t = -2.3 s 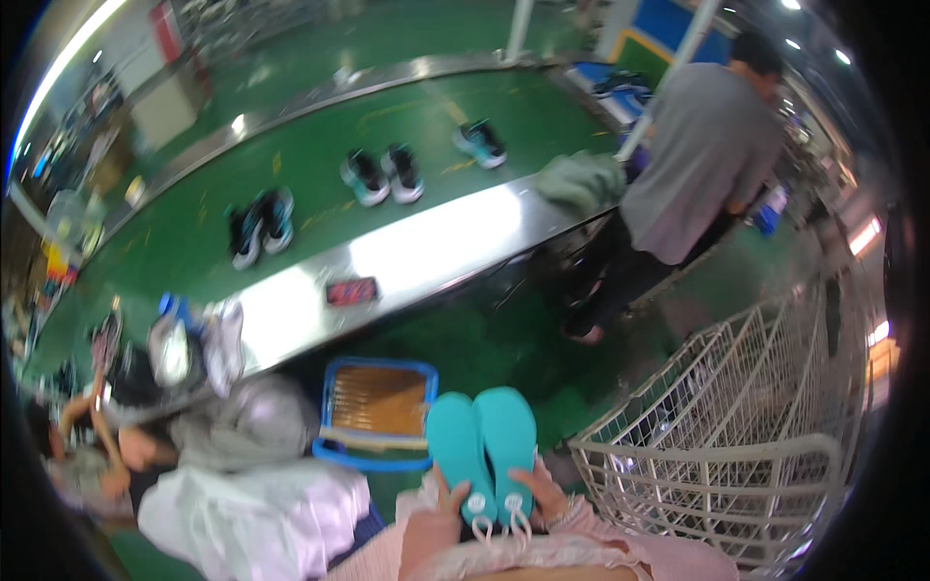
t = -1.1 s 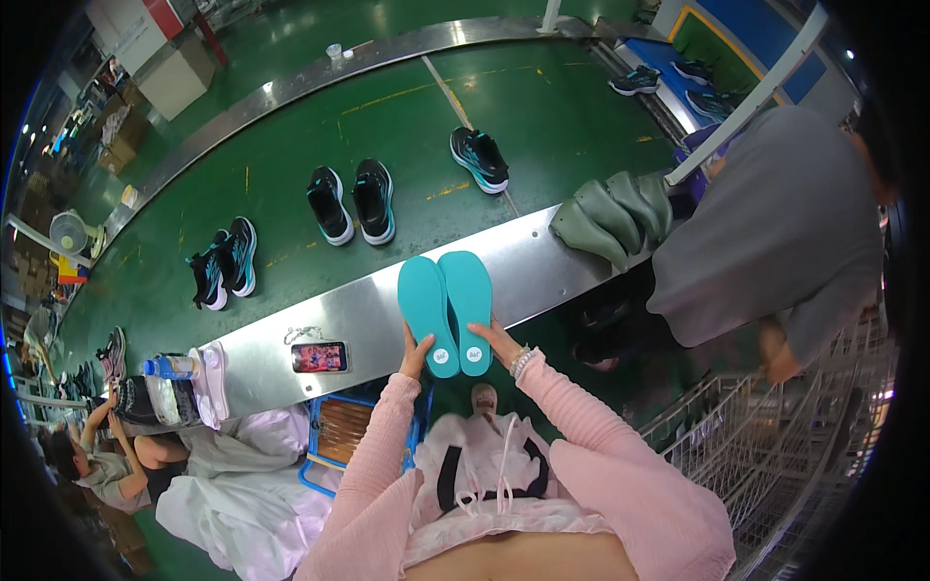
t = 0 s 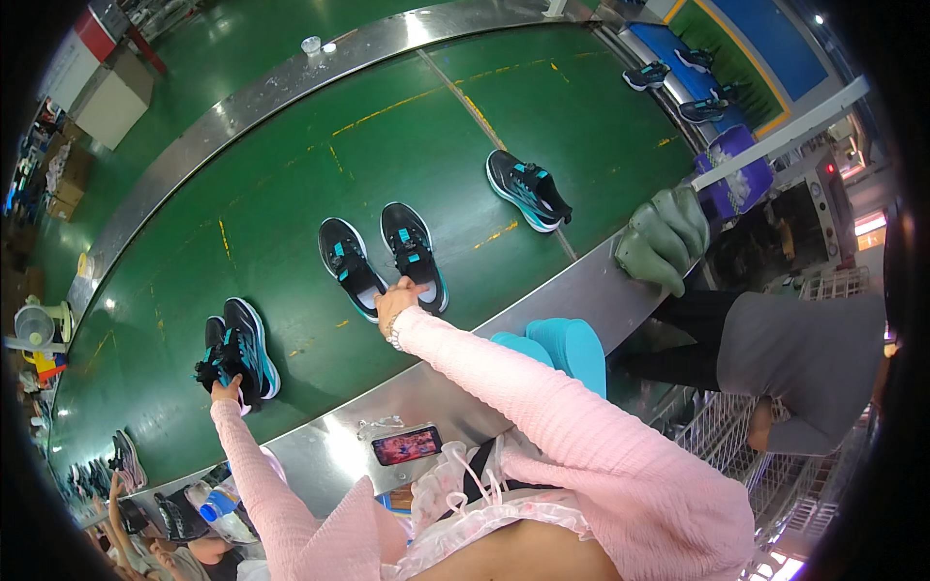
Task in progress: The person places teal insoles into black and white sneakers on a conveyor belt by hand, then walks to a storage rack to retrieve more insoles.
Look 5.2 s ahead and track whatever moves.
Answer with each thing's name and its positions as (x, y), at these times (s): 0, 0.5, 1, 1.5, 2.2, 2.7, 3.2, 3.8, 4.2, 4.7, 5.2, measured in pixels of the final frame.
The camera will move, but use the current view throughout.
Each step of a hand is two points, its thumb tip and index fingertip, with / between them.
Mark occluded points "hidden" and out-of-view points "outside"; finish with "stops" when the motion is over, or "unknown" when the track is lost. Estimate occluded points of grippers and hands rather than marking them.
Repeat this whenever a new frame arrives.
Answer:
black and teal sneaker: (218, 363) (325, 324) (371, 293) (366, 292) (357, 295) (356, 297) (351, 297) (388, 271) (395, 279) (401, 297) (388, 290)
black and teal sneaker: (251, 349) (355, 295) (405, 268) (407, 266) (402, 269) (402, 271) (397, 269) (431, 253) (417, 260) stops
black and teal sneaker: (350, 267) (399, 264) (452, 252) (452, 238) stops
black and teal sneaker: (413, 256) (453, 258) (498, 250) (490, 220) (497, 227) stops
single teal insole: hidden hidden hidden hidden hidden hidden hidden hidden (536, 362) (514, 350) (413, 307)
left hand: (240, 378)/(222, 381) (342, 327)/(331, 334) (386, 292)/(369, 301) (331, 285)/(334, 281) (335, 303)/(323, 293) (325, 304)/(319, 298) (362, 299)/(346, 295) (424, 283)/(395, 271) (391, 291)/(361, 279) (378, 271)/(371, 283) (394, 299)/(381, 283)
right hand: (389, 320)/(382, 293) (390, 275)/(419, 265) (438, 258)/(464, 245) (470, 277)/(473, 263) (566, 260)/(565, 244) (524, 224)/(522, 213) (531, 198)/(531, 192) (607, 386)/(613, 369) (542, 415)/(562, 371) (544, 392)/(541, 374) (424, 320)/(428, 322)

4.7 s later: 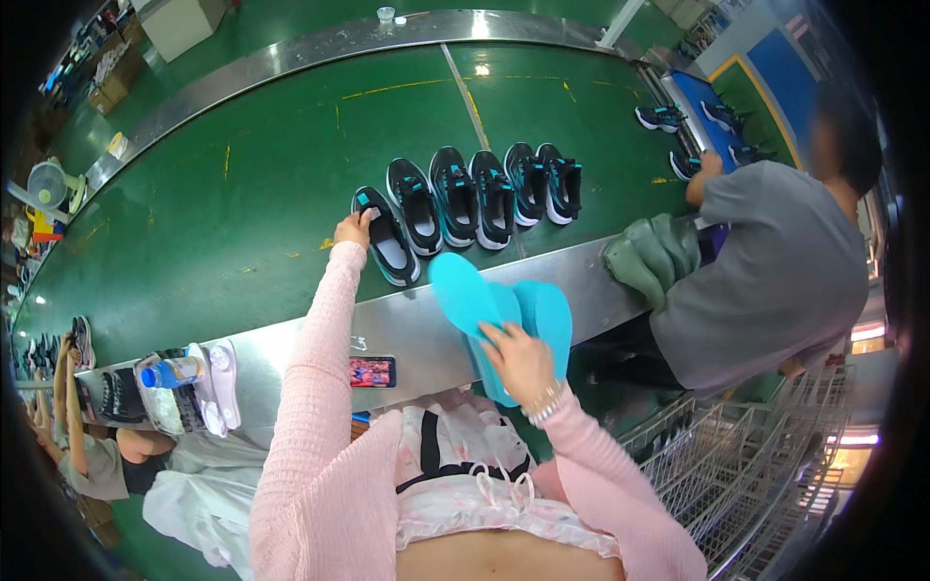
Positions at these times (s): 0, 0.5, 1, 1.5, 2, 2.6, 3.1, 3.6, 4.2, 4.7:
black and teal sneaker: (385, 235) (375, 225) (368, 218) (374, 233) (339, 249) (323, 229) stops
black and teal sneaker: (414, 206) (414, 206) (414, 206) (414, 206) (414, 206) (414, 206) (394, 193) (405, 196) (387, 241) (373, 240)
black and teal sneaker: (453, 196) (453, 196) (453, 196) (453, 196) (453, 196) (453, 196) (453, 196) (453, 196) (436, 194) (487, 181)
black and teal sneaker: (491, 198) (491, 198) (491, 198) (491, 198) (491, 198) (491, 198) (491, 198) (491, 198) (479, 192) (521, 179)
single teal insole: (468, 296) (393, 248) hidden hidden hidden hidden hidden hidden hidden hidden
single teal insole: hidden hidden hidden hidden (548, 313) (466, 263) (400, 217) hidden hidden hidden
left hand: (372, 209)/(363, 221) (380, 239)/(373, 223) (369, 243)/(363, 226) (375, 250)/(375, 243) (373, 276)/(365, 270) (391, 235)/(380, 222) (395, 191)/(387, 184) (391, 205)/(386, 182) (386, 268)/(382, 264) (386, 273)/(381, 273)
right hand: (485, 345)/(488, 328) (400, 263)/(403, 266) (376, 249)/(379, 245) (566, 339)/(589, 320) (554, 365)/(591, 338) (464, 259)/(458, 262) (405, 221)/(407, 226) (396, 234)/(399, 225) (442, 244)/(454, 237) (534, 227)/(539, 210)

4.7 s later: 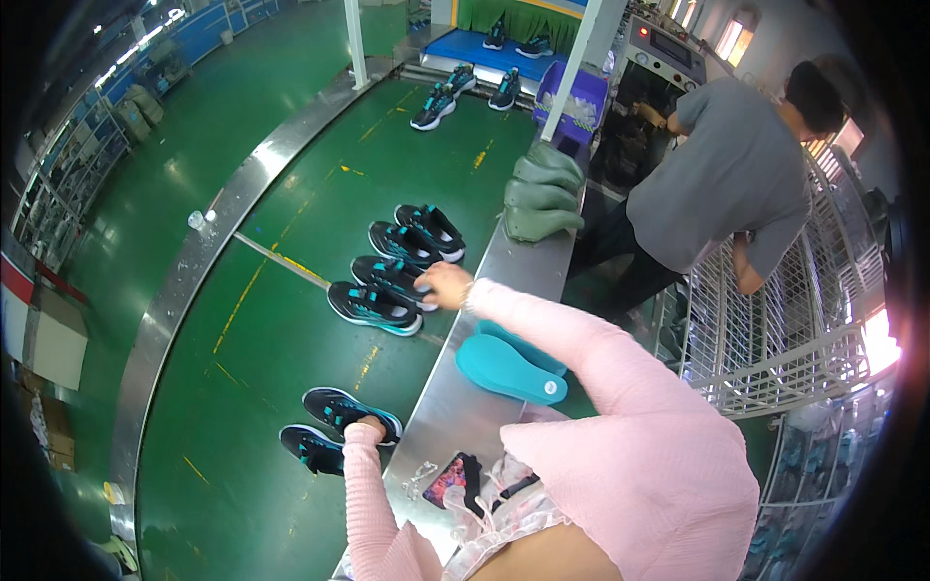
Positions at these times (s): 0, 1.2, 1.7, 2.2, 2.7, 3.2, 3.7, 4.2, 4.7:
stack of teal insoles: (506, 369) (523, 359) (537, 349) (514, 353) (530, 339) (518, 340) (527, 337) (528, 334) (523, 327)
stack of teal insoles: (526, 346) (512, 331) (516, 335) (504, 338) (505, 336) (504, 331) (513, 343) (531, 346) (516, 344)
left hand: (382, 425)/(378, 426) (477, 368)/(453, 375) (468, 364)/(476, 351) (456, 397)/(459, 391) (461, 373)/(448, 379) (465, 366)/(460, 365) (492, 368)/(472, 366) (504, 369)/(483, 363) (464, 360)/(450, 357)
right hand: (436, 303)/(427, 287) (525, 362)/(518, 319) (514, 324)/(502, 337) (534, 324)/(523, 342) (574, 329)/(567, 343) (517, 319)/(508, 320) (530, 336)/(521, 336) (545, 340)/(538, 336) (532, 337)/(528, 333)

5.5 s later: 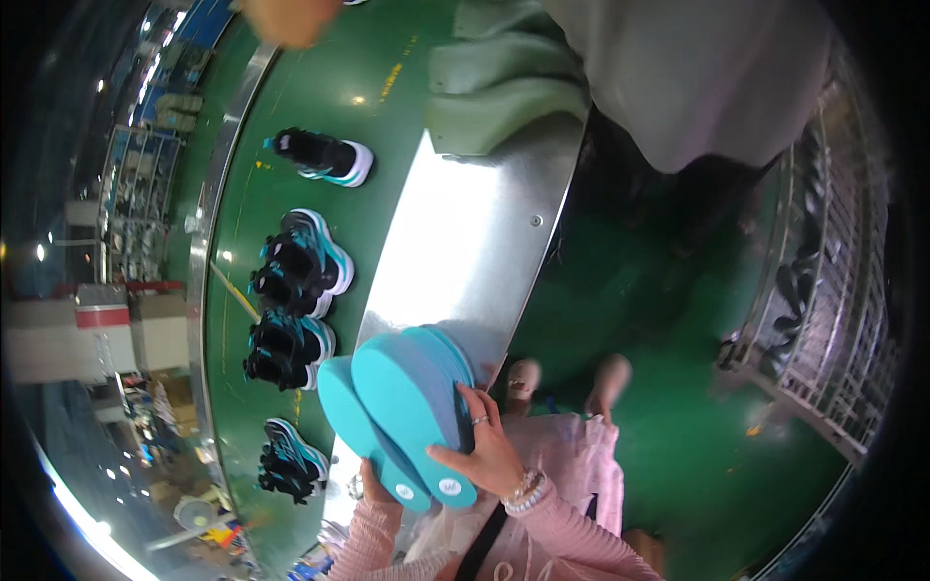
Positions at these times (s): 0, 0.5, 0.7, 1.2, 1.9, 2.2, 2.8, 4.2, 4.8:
stack of teal insoles: (363, 428) (404, 428) (568, 543) hidden hidden hidden hidden hidden hidden
stack of teal insoles: (417, 411) (467, 460) outside hidden hidden hidden hidden hidden hidden
left hand: (363, 457)/(388, 432) (405, 441)/(453, 412) (528, 536)/(590, 470) outside/(762, 566) unknown
right hand: (437, 452)/(472, 388) (479, 480)/(548, 415) outside/(731, 528) unknown

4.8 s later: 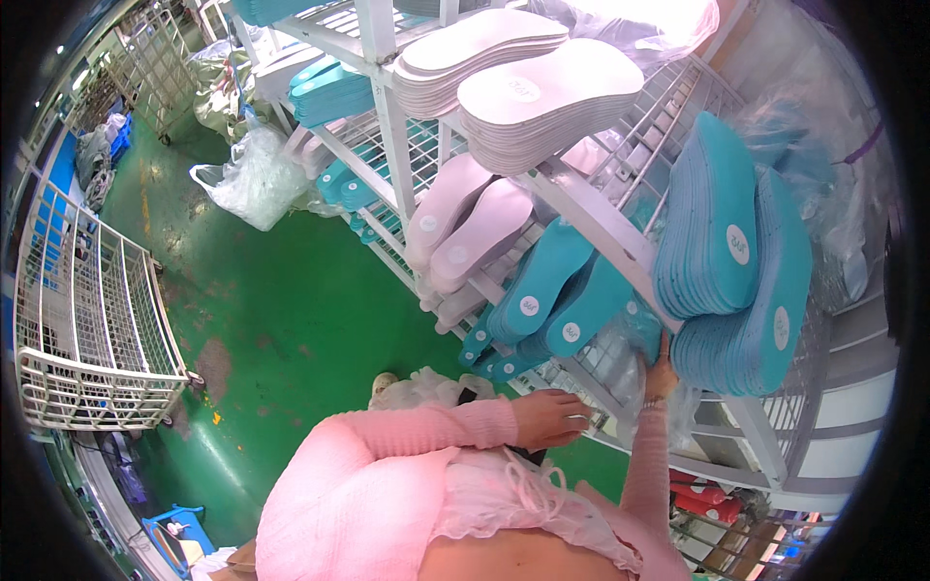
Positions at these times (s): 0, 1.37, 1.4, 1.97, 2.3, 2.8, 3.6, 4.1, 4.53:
stack of teal insoles: hidden (364, 193) (371, 195) (318, 263) (333, 252) (340, 243) hidden hidden (369, 287)
stack of teal insoles: hidden (393, 209) (400, 212) (325, 207) (299, 227) (329, 243) hidden hidden (363, 277)
small stack of teal insoles: hidden hidden hidden hidden hidden hidden (814, 202) (805, 266) (857, 346)
left hand: (572, 435)/(586, 425) (361, 190)/(364, 195) (363, 192)/(366, 196) (305, 276)/(314, 280) (294, 274)/(311, 272) (296, 272)/(316, 264) unknown
right hand: (641, 354)/(667, 331) (388, 194)/(411, 213) (390, 194)/(413, 215) (314, 222)/(329, 228) (272, 250)/(317, 250) (546, 203)/(608, 191) (818, 252)/(853, 249) (777, 301)/(830, 281) unknown

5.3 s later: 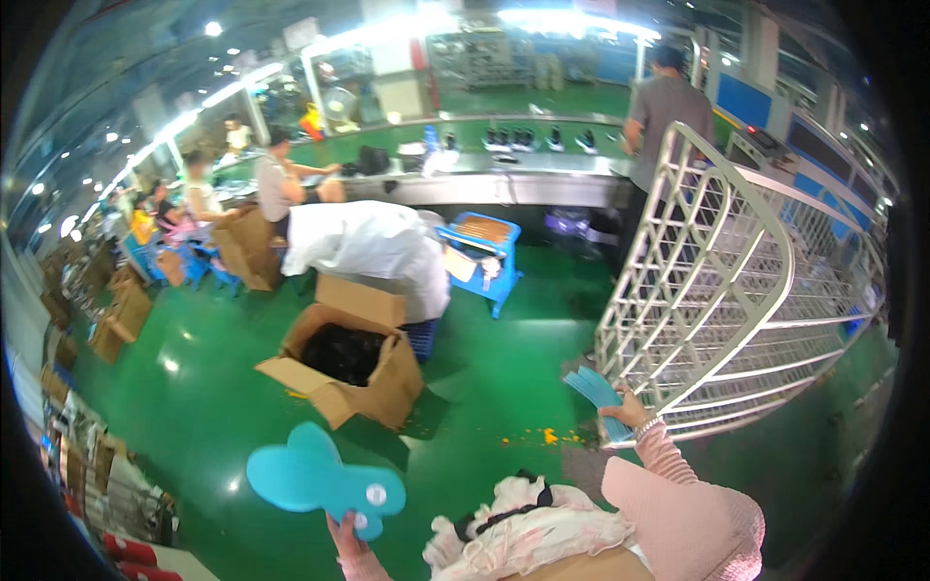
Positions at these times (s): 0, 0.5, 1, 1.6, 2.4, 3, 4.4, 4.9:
stack of teal insoles: (323, 465) (473, 228) (539, 165) (543, 152) (542, 163) stops
stack of teal insoles: (323, 485) (473, 240) (539, 174) (546, 168) (561, 183) (569, 165) stops
small stack of teal insoles: (597, 399) (572, 318) (598, 232) (581, 177) (580, 160) stops
left hand: (350, 514)/(335, 495) (469, 265)/(469, 261) (534, 188)/(536, 190) (540, 174)/(540, 181) (541, 185)/(540, 192) (491, 149)/(483, 146) (488, 153)/(487, 148) (479, 147)/(478, 145)
right hand: (595, 415)/(612, 391) (570, 321)/(588, 320) (593, 232)/(604, 238) (579, 181)/(591, 173) (563, 185)/(566, 195) (549, 174)/(561, 168) (490, 151)/(491, 153) (480, 150)/(480, 152)

